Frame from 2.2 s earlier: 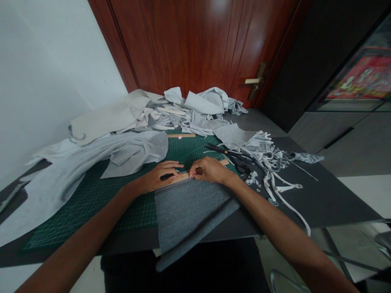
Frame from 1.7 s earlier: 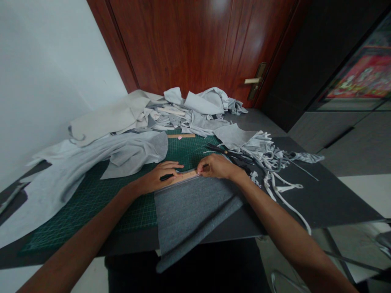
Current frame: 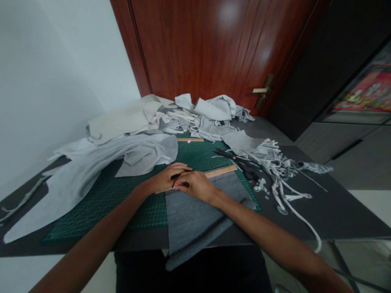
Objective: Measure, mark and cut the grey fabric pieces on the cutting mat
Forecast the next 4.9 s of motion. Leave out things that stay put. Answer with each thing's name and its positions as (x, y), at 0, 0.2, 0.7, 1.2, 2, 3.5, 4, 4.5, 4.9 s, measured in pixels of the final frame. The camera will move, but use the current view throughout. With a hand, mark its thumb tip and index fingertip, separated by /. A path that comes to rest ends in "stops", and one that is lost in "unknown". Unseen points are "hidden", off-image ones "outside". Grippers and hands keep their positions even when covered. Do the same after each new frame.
pink tailor's chalk: (174, 188) (174, 188) (177, 187) (181, 185) (187, 184) (166, 192) (168, 191) (169, 190) (176, 188)
right hand: (176, 188)/(174, 189) (176, 188)/(173, 188) (179, 187)/(177, 186) (183, 186)/(180, 186) (191, 183)/(186, 184) (168, 190)/(166, 190) (167, 191)/(165, 191) (171, 189)/(169, 189) (177, 187)/(175, 188)

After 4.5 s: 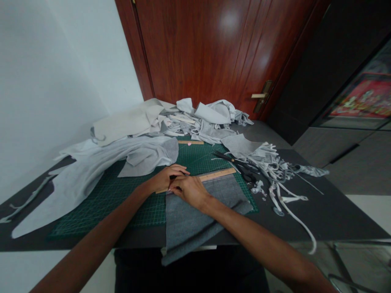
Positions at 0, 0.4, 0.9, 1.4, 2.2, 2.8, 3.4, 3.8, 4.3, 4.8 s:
long wooden ruler: (197, 180) (196, 180) (196, 180) (196, 180) (196, 180) (189, 180) (191, 172) (191, 173) (187, 170) (188, 168)
pink tailor's chalk: (170, 190) (176, 188) (180, 188) (173, 189) (166, 184) (207, 164) stops
dark grey folded fabric piece: (197, 216) (197, 216) (197, 216) (197, 216) (197, 216) (195, 209) (195, 202) (196, 201) (197, 201) (196, 198)
left hand: (184, 186)/(187, 181) (184, 182)/(186, 181) (183, 181)/(185, 181) (185, 184)/(187, 180) (180, 185)/(187, 177) (184, 183)/(189, 179) (184, 175)/(189, 171) (186, 184)/(194, 187) (187, 191)/(198, 194) (189, 189)/(198, 194)
right hand: (172, 189)/(170, 189) (178, 188)/(175, 189) (182, 187)/(179, 188) (176, 188)/(173, 189) (166, 184)/(163, 184) (212, 166)/(208, 161) (211, 173)/(207, 165) (208, 173)/(206, 170) (207, 170)/(205, 165) (207, 169)/(204, 165)

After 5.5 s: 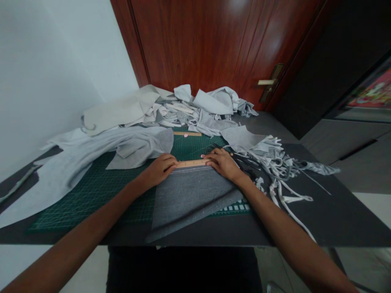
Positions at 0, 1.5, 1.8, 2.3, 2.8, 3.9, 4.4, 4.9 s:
long wooden ruler: (185, 164) (185, 163) (187, 163) (185, 164) (178, 165) (175, 166) stops
pink tailor's chalk: (202, 156) (202, 156) (202, 156) (202, 156) (202, 156) (200, 154) (180, 170) (179, 169)
left hand: (177, 166)/(179, 167) (176, 164)/(179, 165) (185, 163)/(189, 164) (180, 165)/(182, 169) (172, 167)/(178, 168) (173, 168)/(173, 173) stops
right hand: (206, 163)/(203, 158) (215, 159)/(210, 160) (216, 160)/(212, 159) (217, 161)/(212, 160) (213, 163)/(210, 163) (202, 154)/(201, 155) (184, 170)/(183, 170) (184, 169)/(184, 170)

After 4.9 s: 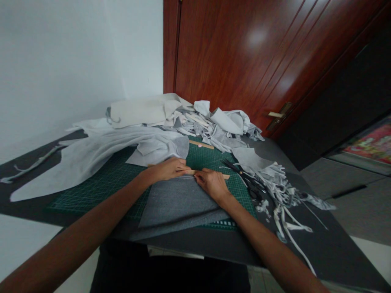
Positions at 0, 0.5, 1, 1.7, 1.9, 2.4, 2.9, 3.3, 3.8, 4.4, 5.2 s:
pink tailor's chalk: (195, 176) (201, 177) (211, 178) (224, 179) (225, 179) (225, 178) (185, 176) (189, 174) (194, 171) (200, 169) (194, 165)
left hand: (189, 173)/(187, 178) (190, 173)/(184, 178) (190, 173)/(186, 177) (190, 173)/(183, 177) (190, 173)/(185, 178) (190, 173)/(185, 178) (187, 172)/(181, 178) (183, 171)/(181, 178) (186, 172)/(184, 178) (185, 171)/(190, 177) (173, 170)/(176, 174)
right hand: (197, 176)/(196, 177) (204, 177)/(201, 178) (213, 179)/(211, 179) (227, 179)/(224, 179) (228, 180)/(226, 180) (227, 179)/(225, 179) (188, 177)/(186, 177) (184, 176)/(185, 179) (190, 176)/(190, 178) (201, 168)/(199, 168) (195, 165)/(194, 166)

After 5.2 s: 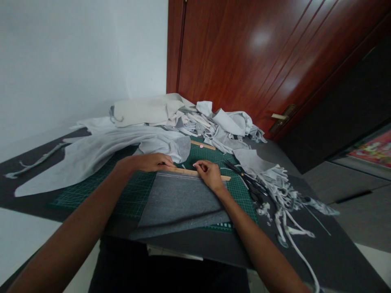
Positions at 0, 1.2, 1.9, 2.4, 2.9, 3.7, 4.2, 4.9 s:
pink tailor's chalk: (195, 165) (196, 166) (168, 173) hidden hidden hidden hidden hidden
left hand: (174, 170)/(177, 174) (168, 171)/(167, 172) stops
right hand: (196, 165)/(194, 167) (197, 164)/(196, 166) (170, 175)/(170, 177) (170, 173)/(171, 177) (185, 176)/(185, 181) (165, 173)/(164, 177) (163, 175)/(162, 177) (176, 175)/(176, 178)

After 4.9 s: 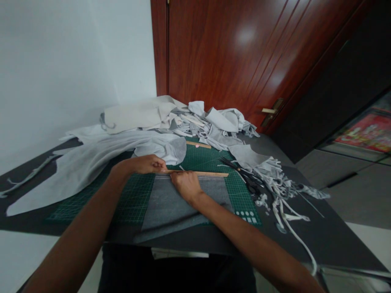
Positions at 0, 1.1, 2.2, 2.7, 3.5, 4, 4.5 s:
long wooden ruler: (189, 173) (189, 174) (195, 173) (192, 175) (211, 151) (210, 155) (212, 156)
dark grey folded fabric piece: (185, 206) (185, 206) (185, 206) (185, 206) (185, 206) (186, 197) (179, 197)
left hand: (166, 173)/(162, 176) (166, 173)/(162, 176) (206, 189)/(216, 184) (198, 171)/(201, 168) (200, 180)/(209, 179) (195, 173)/(198, 173) (192, 167)/(187, 167)
right hand: (174, 177)/(174, 180) (241, 162)/(235, 161) unknown

